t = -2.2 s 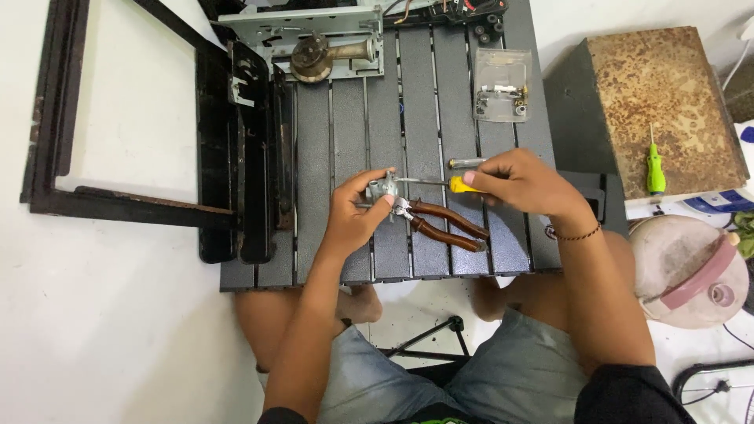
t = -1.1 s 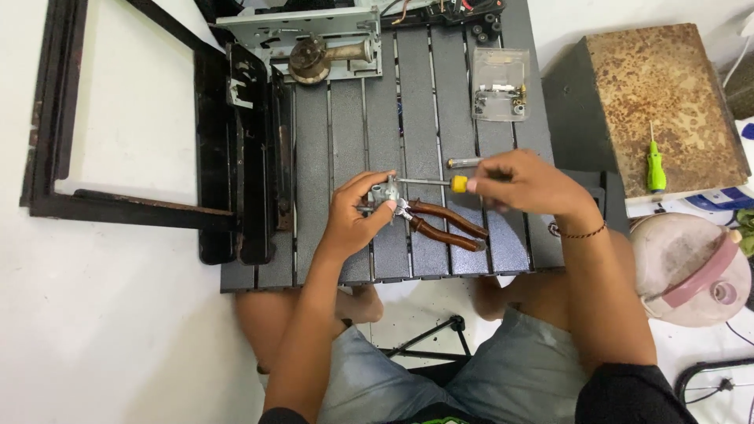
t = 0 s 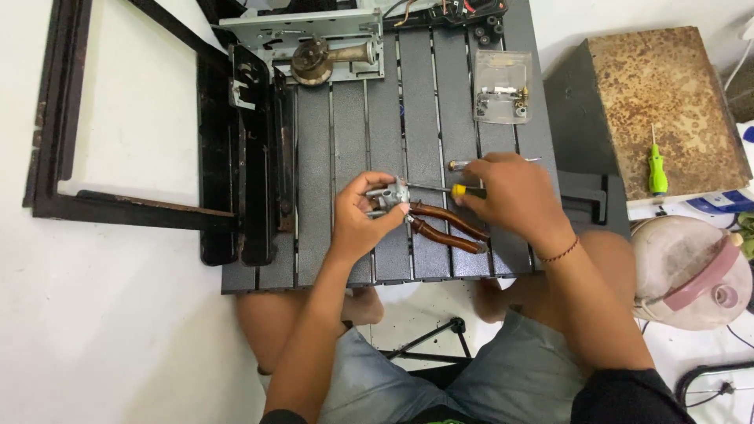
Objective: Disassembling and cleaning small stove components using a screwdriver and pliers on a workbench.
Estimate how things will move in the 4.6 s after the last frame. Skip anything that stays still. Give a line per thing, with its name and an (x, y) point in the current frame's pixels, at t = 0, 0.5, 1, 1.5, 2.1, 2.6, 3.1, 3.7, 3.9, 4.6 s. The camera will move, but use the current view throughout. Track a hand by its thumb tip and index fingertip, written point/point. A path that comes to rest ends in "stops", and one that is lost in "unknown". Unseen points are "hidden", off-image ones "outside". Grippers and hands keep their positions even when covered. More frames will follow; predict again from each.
small silver metal gas valve: (392, 196) (406, 205) (406, 205) (408, 207) (407, 207) (408, 206) (411, 212) (398, 196) (396, 194) (374, 177)
yellow and black screwdriver: (461, 191) (512, 203) (512, 203) (512, 203) (512, 203) (512, 203) (512, 203) (512, 203) (512, 203) (460, 188)
left hand: (408, 210)/(394, 183) (422, 221)/(408, 191) (421, 220)/(409, 191) (423, 219)/(411, 192) (423, 216)/(412, 189) (421, 217)/(413, 191) (425, 222)/(416, 194) (415, 205)/(400, 182) (407, 201)/(399, 183) (372, 176)/(372, 163)
right hand: (467, 202)/(469, 181) (422, 187)/(418, 189) (422, 186)/(418, 188) (424, 188)/(419, 188) (423, 188)/(419, 191) (423, 192)/(421, 188) (427, 198)/(424, 200) (519, 108)/(521, 103) (521, 109)/(517, 108) (474, 197)/(476, 184)

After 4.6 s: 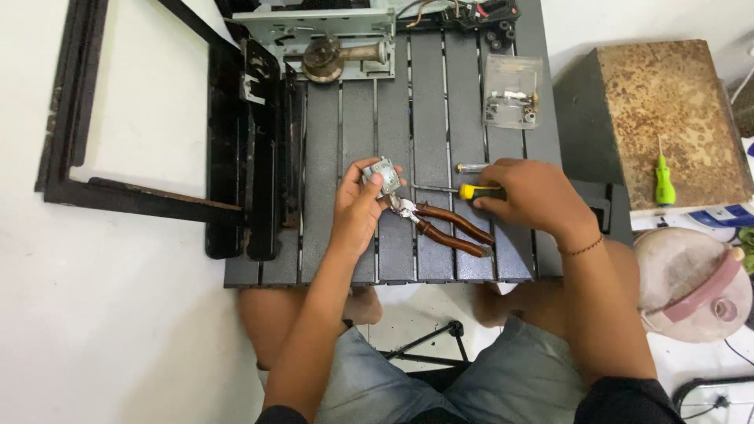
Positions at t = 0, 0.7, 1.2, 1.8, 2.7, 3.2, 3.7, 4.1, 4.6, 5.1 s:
small silver metal gas valve: (382, 177) (385, 182) (385, 183) (387, 189) (387, 191) (376, 199) (369, 190) (381, 186) (400, 199) (400, 197)
yellow and black screwdriver: (469, 191) (459, 182) (464, 182) (469, 192) (469, 185) (463, 196) (467, 182) (468, 197) (516, 200) (516, 200)
left hand: (380, 176)/(380, 163) (389, 187)/(387, 170) (396, 190)/(389, 168) (398, 200)/(395, 175) (400, 194)/(407, 177) (398, 206)/(401, 190) (388, 192)/(386, 176) (394, 198)/(393, 167) (414, 208)/(413, 173) (415, 210)/(396, 159)
right hand: (480, 201)/(483, 188) (465, 187)/(448, 172) (470, 187)/(454, 173) (471, 195)/(475, 207) (473, 198)/(480, 176) (479, 188)/(486, 206) (468, 192)/(464, 180) (445, 200)/(443, 180) (418, 193)/(412, 187) (419, 192)/(416, 185)

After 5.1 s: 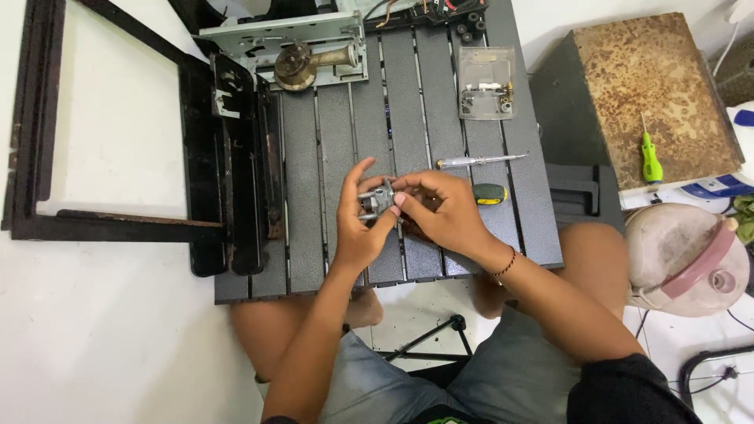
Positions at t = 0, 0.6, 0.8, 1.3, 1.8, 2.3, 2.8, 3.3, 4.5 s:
small silver metal gas valve: (379, 199) (380, 199) (378, 200) (390, 198) (389, 198) (378, 194) (371, 187) (353, 181) (362, 192)
yellow and black screwdriver: (487, 193) (487, 193) (487, 193) (487, 193) (487, 193) (487, 193) (487, 193) (442, 190) (434, 207)
left hand: (396, 211)/(372, 162) (398, 208)/(371, 161) (397, 208)/(370, 162) (398, 203)/(401, 188) (401, 206)/(401, 187) (380, 193)/(388, 179) (370, 193)/(379, 172) (351, 189)/(357, 160) (374, 196)/(378, 169)
right hand: (398, 193)/(393, 186) (400, 194)/(396, 187) (397, 191)/(395, 187) (405, 191)/(400, 190) (402, 191)/(402, 186) (510, 105)/(505, 101) (472, 137)/(466, 130) (462, 199)/(461, 183) (448, 201)/(460, 219)

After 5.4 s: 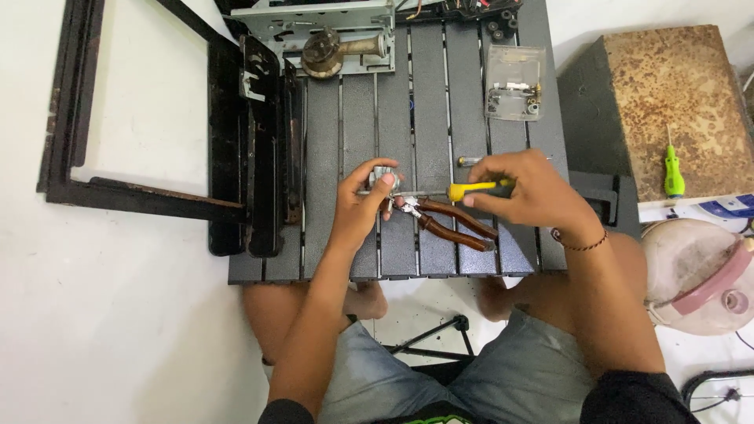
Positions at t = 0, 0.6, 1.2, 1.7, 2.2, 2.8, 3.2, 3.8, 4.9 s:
small silver metal gas valve: (383, 179) (376, 175) (395, 182) stops
yellow and black screwdriver: (459, 192) (468, 183) (497, 190) stops
right hand: (465, 198)/(467, 190) (471, 192)/(464, 179) (410, 195)/(408, 193) (413, 198)/(411, 194) stops

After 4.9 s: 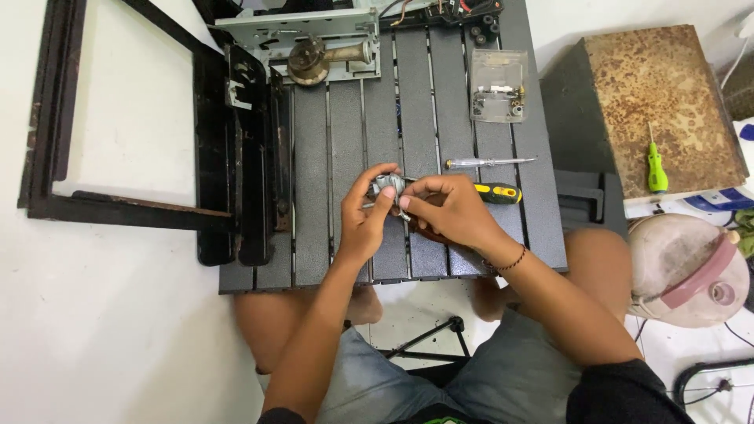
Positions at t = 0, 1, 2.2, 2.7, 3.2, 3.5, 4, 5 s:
small silver metal gas valve: (389, 186) (383, 184) (353, 185) (353, 185) (358, 192) (359, 199) (365, 188) (363, 184)
yellow and black screwdriver: (485, 192) (485, 192) (423, 194) (427, 191) (434, 200) (433, 201) (441, 191) (441, 191)
left hand: (392, 187)/(394, 165) (381, 183)/(387, 167) (359, 187)/(355, 167) (360, 190)/(355, 168) (374, 200)/(367, 183) (377, 205)/(371, 193) (381, 194)/(375, 178) (380, 190)/(370, 171)
right hand: (406, 203)/(402, 199) (525, 109)/(519, 105) (439, 197)/(425, 188) (440, 193)/(429, 183) (446, 197)/(439, 206) (441, 200)/(446, 217) (448, 198)/(452, 191) (448, 201)/(455, 181)

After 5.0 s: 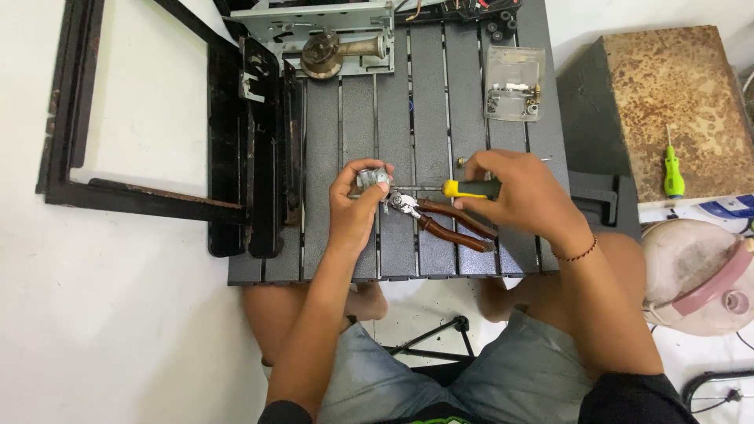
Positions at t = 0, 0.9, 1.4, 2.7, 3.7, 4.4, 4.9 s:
small silver metal gas valve: (373, 180) (381, 181) (390, 186) (390, 195) stops
yellow and black screwdriver: (454, 188) (461, 192) (490, 182) stops
left hand: (390, 187)/(381, 167) (390, 188)/(384, 165) (405, 197)/(394, 173) (406, 205)/(403, 184) (397, 199)/(389, 176) (400, 203)/(392, 180) (403, 205)/(392, 181)
right hand: (458, 200)/(467, 180) (424, 194)/(421, 180) (410, 189)/(405, 187) (410, 207)/(408, 203) (409, 197)/(406, 192) (412, 200)/(407, 193) (416, 199)/(412, 194)

